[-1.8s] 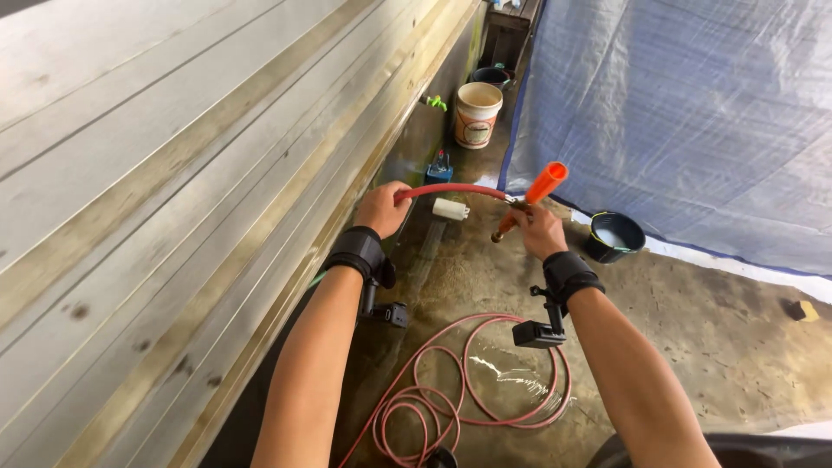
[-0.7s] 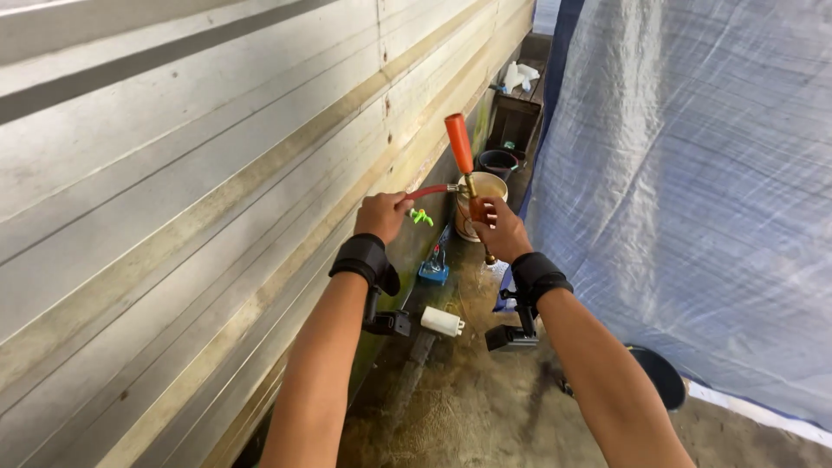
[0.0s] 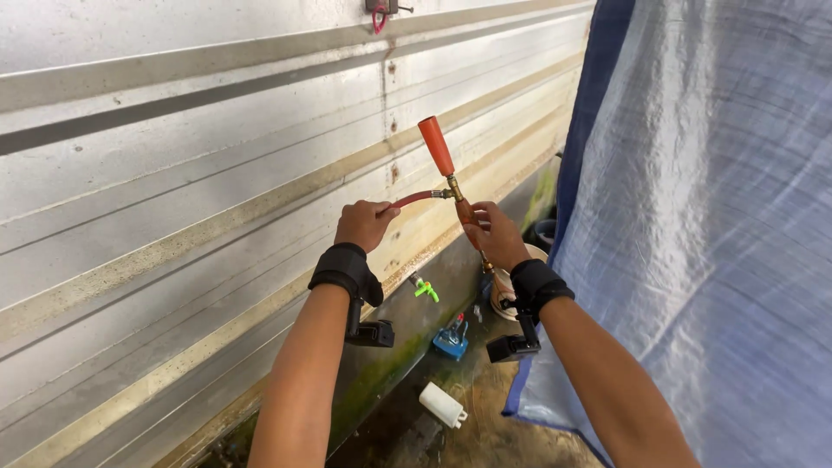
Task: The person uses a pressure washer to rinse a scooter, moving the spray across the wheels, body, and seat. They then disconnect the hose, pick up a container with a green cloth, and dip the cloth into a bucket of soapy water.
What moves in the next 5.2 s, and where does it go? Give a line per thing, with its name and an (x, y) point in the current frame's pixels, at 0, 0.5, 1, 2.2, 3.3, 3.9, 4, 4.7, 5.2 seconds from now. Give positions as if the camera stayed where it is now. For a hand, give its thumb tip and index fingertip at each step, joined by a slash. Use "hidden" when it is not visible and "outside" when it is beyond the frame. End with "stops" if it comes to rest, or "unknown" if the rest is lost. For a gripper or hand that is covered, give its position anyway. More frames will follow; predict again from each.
orange spray gun: (455, 190) (440, 125) outside outside outside stops
red hose: (411, 198) (397, 134) (364, 8) (358, 9) outside stops
left hand: (399, 211)/(391, 207) (385, 145)/(376, 148) (357, 20)/(344, 24) (355, 23)/(346, 23) outside outside outside outside (269, 52)/(229, 28)
right hand: (466, 227)/(472, 209) (454, 163)/(456, 147) (424, 41)/(427, 29) (404, 34)/(407, 21) outside outside outside outside (305, 39)/outside

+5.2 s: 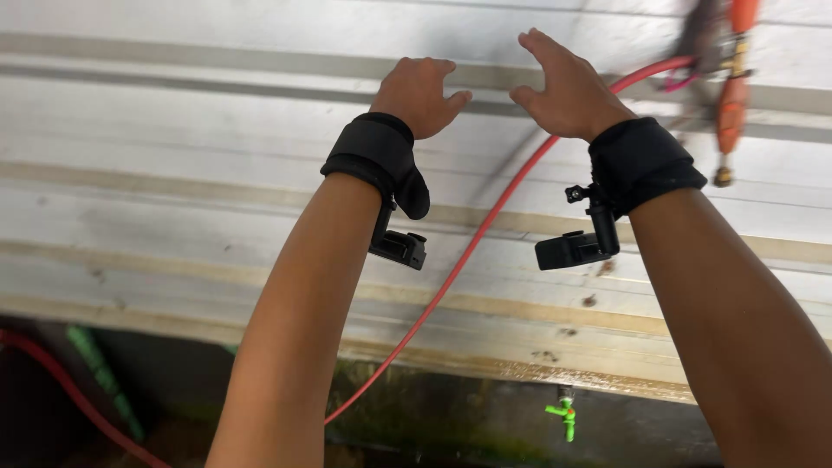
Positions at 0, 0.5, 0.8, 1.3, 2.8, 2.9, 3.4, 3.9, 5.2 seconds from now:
left hand: (466, 97)/(448, 66) (284, 249)/(273, 222) (209, 346)/(200, 323) (153, 439)/(147, 418) outside outside outside outside outside
right hand: (516, 93)/(527, 36) (391, 220)/(387, 183) (332, 292)/(329, 258) (267, 358)/(267, 327) outside outside outside outside outside

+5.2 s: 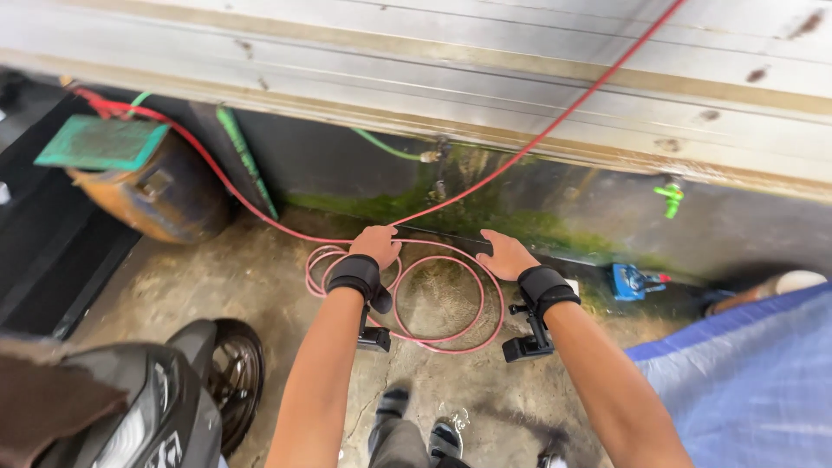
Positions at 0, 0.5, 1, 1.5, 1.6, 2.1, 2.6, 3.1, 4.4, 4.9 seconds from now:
left hand: (398, 243)/(393, 230) (451, 231)/(451, 217) (421, 201)/(423, 190) (323, 160)/(319, 154) (298, 161)/(293, 155) (159, 183)/(151, 183) (40, 215)/(28, 219) outside outside outside
right hand: (479, 255)/(484, 229) (531, 273)/(547, 252) (480, 219)/(495, 201) (385, 137)/(388, 122) (358, 132)/(359, 118) (224, 131)/(219, 119) (79, 162)/(69, 153) outside outside outside

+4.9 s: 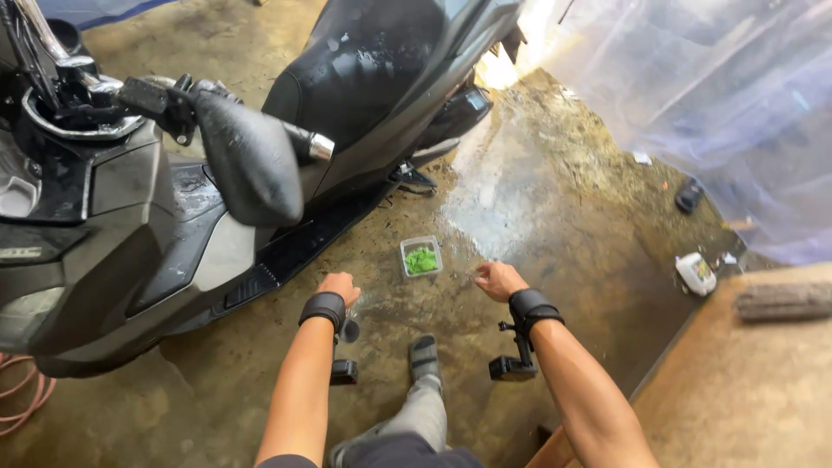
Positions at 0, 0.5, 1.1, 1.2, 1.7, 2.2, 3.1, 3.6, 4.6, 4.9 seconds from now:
clear plastic container: (420, 256) (420, 256) (420, 256) (420, 256) (419, 255) (417, 256) (305, 370) outside outside outside
green cloth: (420, 261) (420, 261) (420, 261) (420, 261) (419, 262) (418, 262) (315, 376) outside outside outside
left hand: (356, 290)/(348, 288) (387, 274)/(381, 282) (400, 282)/(394, 283) (402, 278)/(398, 282) (401, 273)/(398, 270) (398, 270)/(394, 267) (301, 420)/(295, 424) outside outside outside
right hand: (476, 280)/(478, 270) (492, 246)/(488, 239) (443, 250)/(443, 246) (439, 250)/(439, 243) (443, 256)/(442, 252) (439, 257)/(437, 251) (327, 335)/(334, 333) (165, 428)/(175, 422) outside outside

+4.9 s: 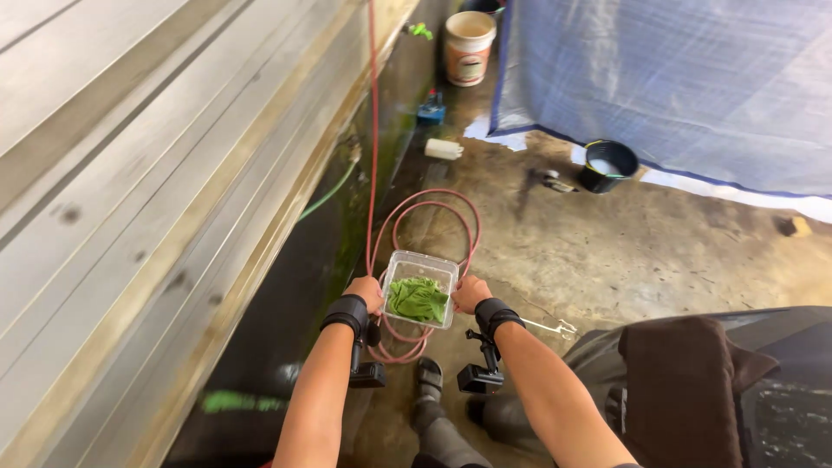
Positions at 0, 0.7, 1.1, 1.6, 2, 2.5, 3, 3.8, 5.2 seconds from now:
clear plastic container: (420, 289) (512, 187) (552, 157) (585, 145) (600, 152) (607, 182) (585, 216) (580, 217) (578, 210)
green cloth: (417, 299) (509, 193) (550, 159) (585, 147) (603, 152) (612, 183) (589, 217) stops
yellow sponge: (797, 226) (797, 226) (797, 226) (797, 226) (797, 226) (797, 226) hidden hidden (784, 216)
left hand: (379, 299)/(378, 301) (477, 182)/(476, 183) (520, 149)/(516, 151) (560, 142)/(557, 146) (583, 160)/(580, 161) (599, 197)/(593, 198) (574, 228)/(571, 230) (588, 216)/(578, 215) (735, 230)/(732, 226)
right hand: (453, 294)/(455, 296) (539, 196)/(540, 198) (578, 164)/(579, 166) (611, 147)/(612, 148) (625, 144)/(625, 144) (629, 171)/(628, 170) (605, 206)/(602, 204) (601, 213)/(597, 209) (768, 232)/(780, 229)

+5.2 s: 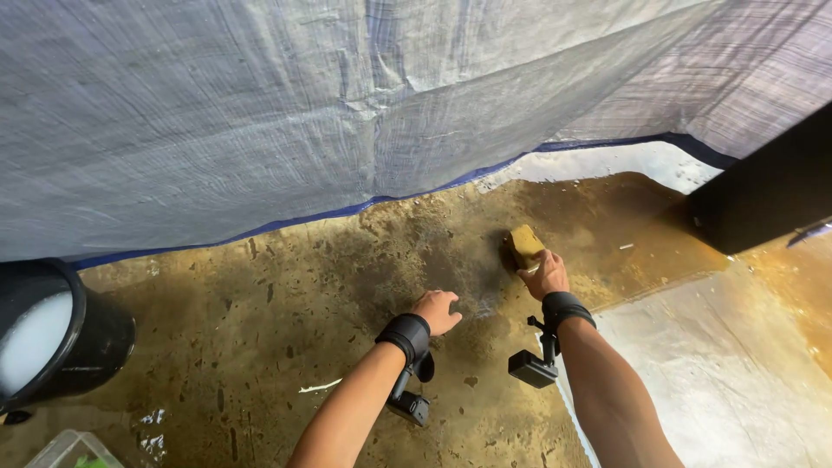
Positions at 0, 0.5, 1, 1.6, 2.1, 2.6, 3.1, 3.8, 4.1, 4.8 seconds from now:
clear plastic container: (71, 454) (71, 454) (71, 454) (71, 454) (71, 454) outside outside outside outside outside
green cloth: (90, 463) (90, 463) (90, 463) (90, 463) (90, 463) (90, 463) (90, 463) outside outside outside
yellow sponge: (525, 246) (484, 253) (317, 301) (163, 366) (112, 404) outside outside outside outside outside
left hand: (459, 315)/(455, 297) (433, 312)/(431, 282) (292, 336)/(273, 288) (130, 398)/(115, 367) (77, 451)/(55, 419) outside outside outside outside outside
right hand: (520, 271)/(537, 255) (492, 270)/(500, 251) (323, 317)/(299, 291) (141, 411)/(109, 382) (98, 426)/(88, 415) outside/(48, 446) outside outside outside outside

